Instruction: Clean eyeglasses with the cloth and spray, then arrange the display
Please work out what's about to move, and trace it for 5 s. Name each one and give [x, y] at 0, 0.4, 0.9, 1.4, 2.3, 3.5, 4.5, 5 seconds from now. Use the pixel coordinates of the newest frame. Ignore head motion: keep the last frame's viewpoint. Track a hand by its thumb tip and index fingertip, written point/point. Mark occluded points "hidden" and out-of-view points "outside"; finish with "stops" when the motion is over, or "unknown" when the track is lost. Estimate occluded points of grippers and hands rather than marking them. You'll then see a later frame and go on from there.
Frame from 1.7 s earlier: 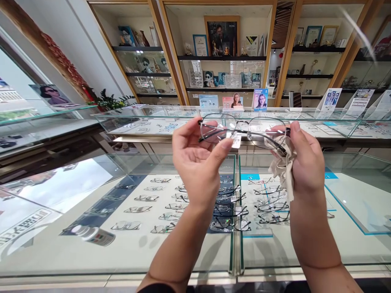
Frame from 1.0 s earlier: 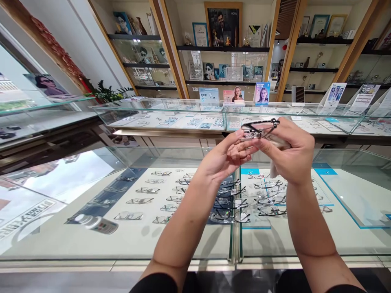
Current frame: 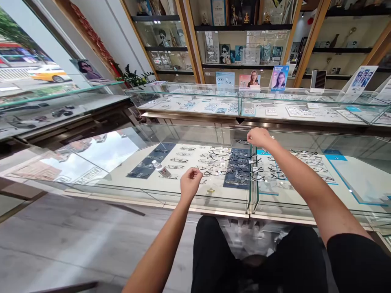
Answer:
thin metal eyeglasses with black temples: [243, 142] [241, 153] [241, 151] [241, 151] [241, 151] [241, 151] hidden hidden
thin-rimmed eyeglasses with white tag: hidden hidden hidden [211, 171] [211, 171] [215, 169] [264, 141] [264, 147]
beige cleaning cloth: hidden hidden hidden [315, 193] [317, 195] [315, 192] [272, 155] [270, 165]
left hand: [200, 174]/[199, 175] [203, 173]/[202, 173] [201, 171]/[201, 171] [198, 169]/[196, 170] [202, 171]/[200, 174] [216, 168]/[215, 170] [260, 142]/[254, 148] [260, 150]/[257, 158]
right hand: [251, 140]/[248, 142] [248, 148]/[245, 148] [247, 142]/[247, 145] [309, 175]/[308, 179] [314, 178]/[313, 181] [311, 175]/[310, 178] [264, 143]/[263, 143] [263, 150]/[262, 147]

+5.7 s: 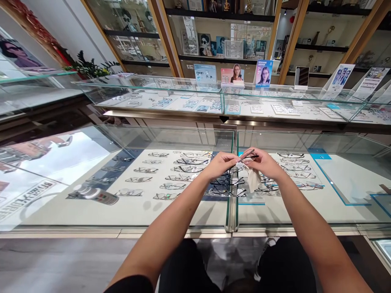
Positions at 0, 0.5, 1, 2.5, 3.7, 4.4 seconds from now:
thin-rimmed eyeglasses with white tag: [244, 156] [245, 156] [233, 150] [242, 148] [238, 148] [226, 145]
beige cleaning cloth: [254, 177] [251, 178] [257, 170] [263, 152] [269, 150] [269, 150]
left hand: [243, 160]/[238, 167] [240, 158]/[237, 165] [233, 149]/[233, 153] [234, 150]/[232, 153] [235, 150]/[233, 152] [224, 143]/[222, 145]
right hand: [241, 163]/[242, 158] [239, 160]/[239, 159] [245, 151]/[246, 157] [256, 147]/[255, 151] [242, 157]/[235, 150] [243, 156]/[242, 158]

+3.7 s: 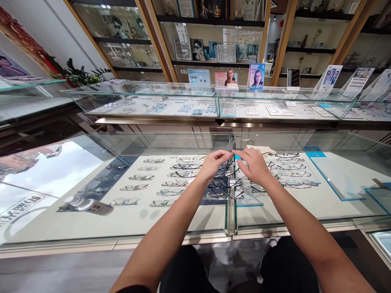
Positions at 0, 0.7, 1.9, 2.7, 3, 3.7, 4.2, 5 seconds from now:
thin-rimmed eyeglasses with white tag: [235, 150] [222, 147] [234, 154] [238, 146] [242, 147] [244, 146] [247, 147] [234, 157]
small white spray bottle: [93, 207] [93, 207] [93, 207] [93, 207] [93, 207] [123, 163] [199, 142] [220, 159]
left hand: [231, 152]/[229, 154] [220, 145]/[218, 147] [232, 155]/[230, 157] [140, 183]/[140, 185] [103, 192]/[72, 200] [139, 158]/[127, 162] [207, 132]/[204, 141] [225, 155]/[224, 163]
right hand: [238, 158]/[232, 152] [239, 158]/[239, 159] [230, 163]/[227, 159] [235, 154]/[232, 149] [238, 151]/[234, 147] [239, 151]/[235, 145] [242, 151]/[236, 147] [234, 164]/[228, 173]

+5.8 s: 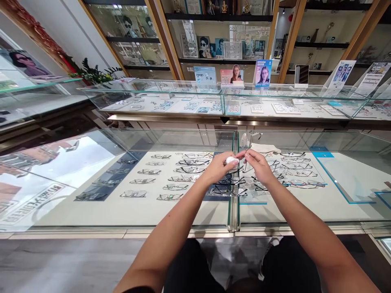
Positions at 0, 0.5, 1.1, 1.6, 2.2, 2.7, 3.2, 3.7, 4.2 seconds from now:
thin-rimmed eyeglasses with white tag: [247, 149] [263, 139] [273, 134] [285, 132] [296, 126] [292, 129] [293, 127] [264, 139] [262, 141]
beige cleaning cloth: [266, 149] [266, 149] [266, 149] [266, 149] [266, 149] [270, 150] [258, 136] [241, 157] [238, 158]
small white spray bottle: [230, 162] [155, 146] [155, 154] [156, 155] stops
left hand: [237, 158]/[231, 163] [165, 146]/[162, 142] [168, 152]/[155, 149] [168, 138]/[164, 137] [193, 134]/[195, 142] [266, 150]/[264, 148] [250, 122]/[248, 123] [235, 144]/[233, 138] [235, 148]/[237, 148]
right hand: [245, 152]/[237, 159] [260, 140]/[254, 144] [271, 133]/[264, 137] [285, 129]/[278, 131] [295, 124]/[287, 128] [292, 126]/[283, 130] [288, 126]/[280, 129] [266, 141]/[260, 147] [261, 146]/[253, 153]

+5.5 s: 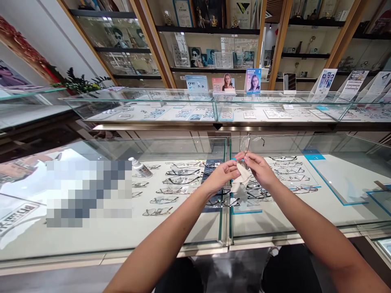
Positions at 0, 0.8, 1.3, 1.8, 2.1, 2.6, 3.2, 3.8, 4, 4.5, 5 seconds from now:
thin-rimmed eyeglasses with white tag: [246, 151] [240, 153] [241, 153] [242, 154] [243, 152] [236, 161] stops
beige cleaning cloth: [241, 179] [238, 175] [240, 177] [236, 176] [234, 170] [232, 168] [230, 174] [233, 170] [231, 175] stops
left hand: [243, 172]/[242, 169] [244, 169]/[242, 169] [241, 167]/[242, 173] [238, 165]/[240, 171] [225, 156]/[233, 162] [235, 162]/[232, 162] [239, 167]/[231, 168] [238, 167]/[235, 160] [239, 166]/[233, 166] [231, 159]/[233, 165] [239, 168]/[234, 164]
right hand: [243, 156]/[236, 161] [239, 160]/[229, 163] [240, 159]/[233, 162] [240, 160]/[232, 166] [247, 154]/[243, 163] [237, 165]/[239, 175] [237, 175]/[237, 183] [238, 166]/[239, 176] [236, 171]/[238, 182] [238, 168]/[239, 179] [236, 168]/[239, 178]

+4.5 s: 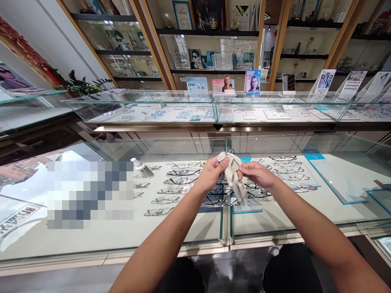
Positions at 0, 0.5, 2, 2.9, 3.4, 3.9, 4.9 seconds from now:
thin-rimmed eyeglasses with white tag: [235, 164] [235, 163] [240, 157] [243, 159] [235, 163] [236, 162] [223, 112]
beige cleaning cloth: [233, 173] [233, 176] [233, 170] [241, 174] [247, 177] [248, 168] [277, 126]
left hand: [231, 158]/[233, 165] [240, 168]/[235, 164] [223, 150]/[228, 154] [242, 177]/[235, 182] [236, 167]/[231, 147] [236, 167]/[229, 152] [216, 114]/[180, 95]
right hand: [238, 168]/[239, 178] [236, 168]/[239, 178] [243, 158]/[242, 170] [245, 157]/[244, 167] [242, 162]/[246, 173] [249, 152]/[247, 161] [252, 126]/[260, 126]

